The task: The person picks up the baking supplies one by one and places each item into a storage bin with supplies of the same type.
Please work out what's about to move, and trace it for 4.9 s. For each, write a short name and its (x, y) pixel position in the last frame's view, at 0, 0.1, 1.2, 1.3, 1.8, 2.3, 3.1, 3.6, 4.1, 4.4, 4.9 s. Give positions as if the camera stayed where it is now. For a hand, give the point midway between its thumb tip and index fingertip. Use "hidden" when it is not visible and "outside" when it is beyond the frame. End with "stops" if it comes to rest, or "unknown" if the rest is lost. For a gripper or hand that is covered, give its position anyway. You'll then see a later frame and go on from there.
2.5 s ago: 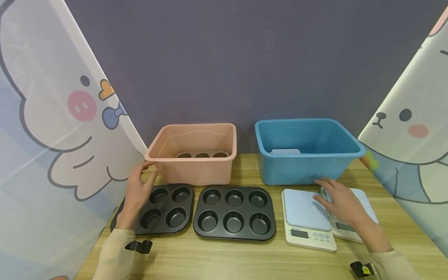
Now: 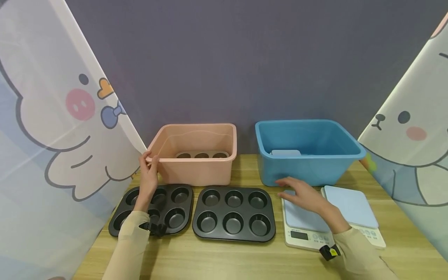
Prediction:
black six-cup muffin pan: (234, 212) (234, 212) (234, 212) (234, 212) (235, 213) (234, 214) (239, 210) (243, 206) (246, 199) (248, 194) (245, 177)
right hand: (279, 192) (276, 192) (267, 194) (266, 195) (261, 198) (260, 197) (263, 186) (265, 179) (273, 171) (276, 164) (278, 147)

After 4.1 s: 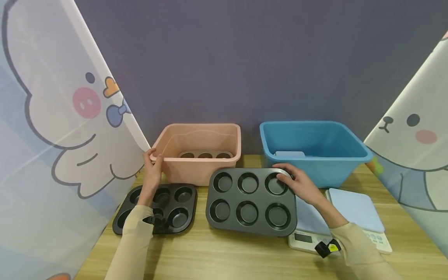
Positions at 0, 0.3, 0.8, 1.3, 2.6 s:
black six-cup muffin pan: (251, 200) (253, 195) (251, 178) (242, 162) (223, 134)
right hand: (278, 172) (282, 166) (284, 148) (278, 132) (256, 104)

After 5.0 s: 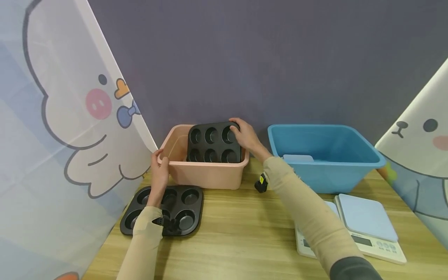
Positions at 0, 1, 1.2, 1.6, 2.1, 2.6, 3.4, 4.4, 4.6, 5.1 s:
black six-cup muffin pan: (214, 145) (213, 157) stops
right hand: (229, 122) (230, 138) (232, 138) (233, 138) (234, 142) (233, 149) (229, 161) (215, 184) (211, 188) (204, 199)

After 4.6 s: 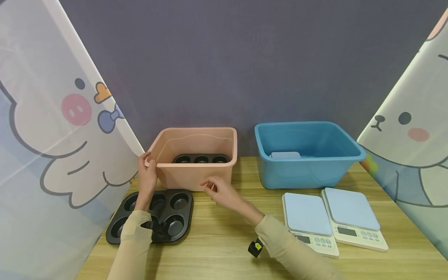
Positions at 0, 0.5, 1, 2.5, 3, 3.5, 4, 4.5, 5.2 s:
black six-cup muffin pan: (153, 216) (153, 216) (153, 216) (167, 217) (180, 213) (187, 214) (194, 214) (198, 214) (207, 210)
right hand: (200, 190) (193, 201) (187, 206) (195, 218) (206, 209) (212, 201) (220, 195) (223, 192) (230, 184)

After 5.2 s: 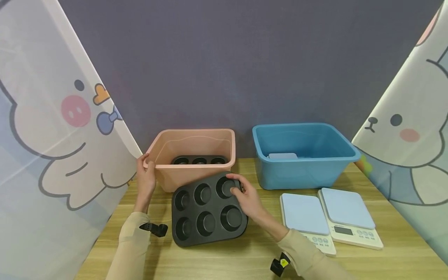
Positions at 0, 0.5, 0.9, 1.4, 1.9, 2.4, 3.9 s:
black six-cup muffin pan: (206, 210) (211, 201) (210, 196) (207, 182) (206, 166) (205, 144) (199, 134)
right hand: (228, 184) (231, 175) (231, 168) (233, 155) (236, 137) (237, 114) (222, 107)

